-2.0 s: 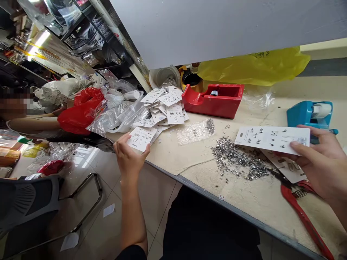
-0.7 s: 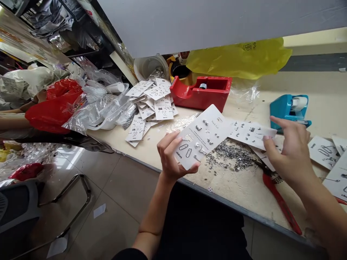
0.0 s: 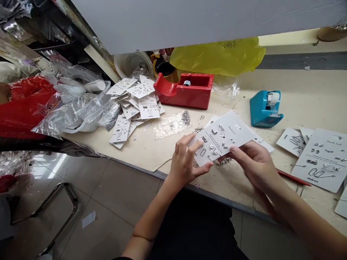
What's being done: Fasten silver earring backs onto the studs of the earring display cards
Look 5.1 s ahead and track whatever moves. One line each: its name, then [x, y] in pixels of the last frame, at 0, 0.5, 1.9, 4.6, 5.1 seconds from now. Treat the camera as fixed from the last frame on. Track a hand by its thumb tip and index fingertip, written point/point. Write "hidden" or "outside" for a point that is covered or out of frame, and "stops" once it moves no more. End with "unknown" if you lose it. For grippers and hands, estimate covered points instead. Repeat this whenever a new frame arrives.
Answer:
white earring display card with silver studs: [222, 138] [226, 137] [233, 136] [283, 109] [283, 110]
left hand: [217, 166]/[201, 143] [201, 159]/[198, 147] [194, 140]/[196, 139] unknown
right hand: [229, 147]/[225, 147] [237, 146]/[231, 143] [241, 146]/[235, 146] [292, 119]/[293, 112] [293, 119]/[294, 111]

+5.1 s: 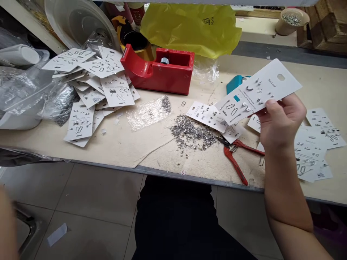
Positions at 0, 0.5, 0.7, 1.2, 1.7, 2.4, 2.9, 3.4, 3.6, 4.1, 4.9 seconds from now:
white earring display card with silver studs: [258, 92] [261, 92] [262, 91] [259, 93] [255, 94] [255, 95] [253, 95] [293, 81] [300, 80] [277, 87] [249, 74]
bunch of white earring cards: [98, 72] [98, 72] [98, 72] [92, 64] [87, 61] [102, 76] stops
small silver earring piece: hidden hidden hidden hidden hidden hidden hidden hidden [164, 97] [196, 102] [195, 110]
right hand: [266, 101]/[267, 93] [263, 103]/[266, 94] [263, 104]/[267, 93] [262, 104]/[268, 93] [258, 104]/[262, 95] [257, 104]/[259, 95] [255, 105]/[256, 97] [297, 97]/[300, 87] [306, 98]/[308, 85] [285, 99]/[285, 89] [251, 84]/[250, 78]

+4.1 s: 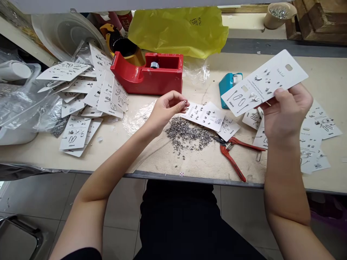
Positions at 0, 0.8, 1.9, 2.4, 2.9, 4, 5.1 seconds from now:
white earring display card with silver studs: [265, 83] [234, 73] [190, 108] stops
small silver earring piece: [187, 104] [186, 112] [192, 127] [192, 124] [190, 126] [192, 139] [192, 126]
left hand: [187, 103]/[184, 103] [189, 111]/[183, 112] [199, 127]/[188, 130] [196, 126]/[187, 128] [193, 125]/[188, 127] [201, 133]/[189, 142] [191, 127]/[191, 130]
right hand: [273, 94]/[272, 85] [237, 83]/[237, 78] [190, 129]/[187, 125] [191, 126]/[195, 126] [189, 129]/[193, 127] [196, 139]/[199, 143] [189, 127]/[190, 127]

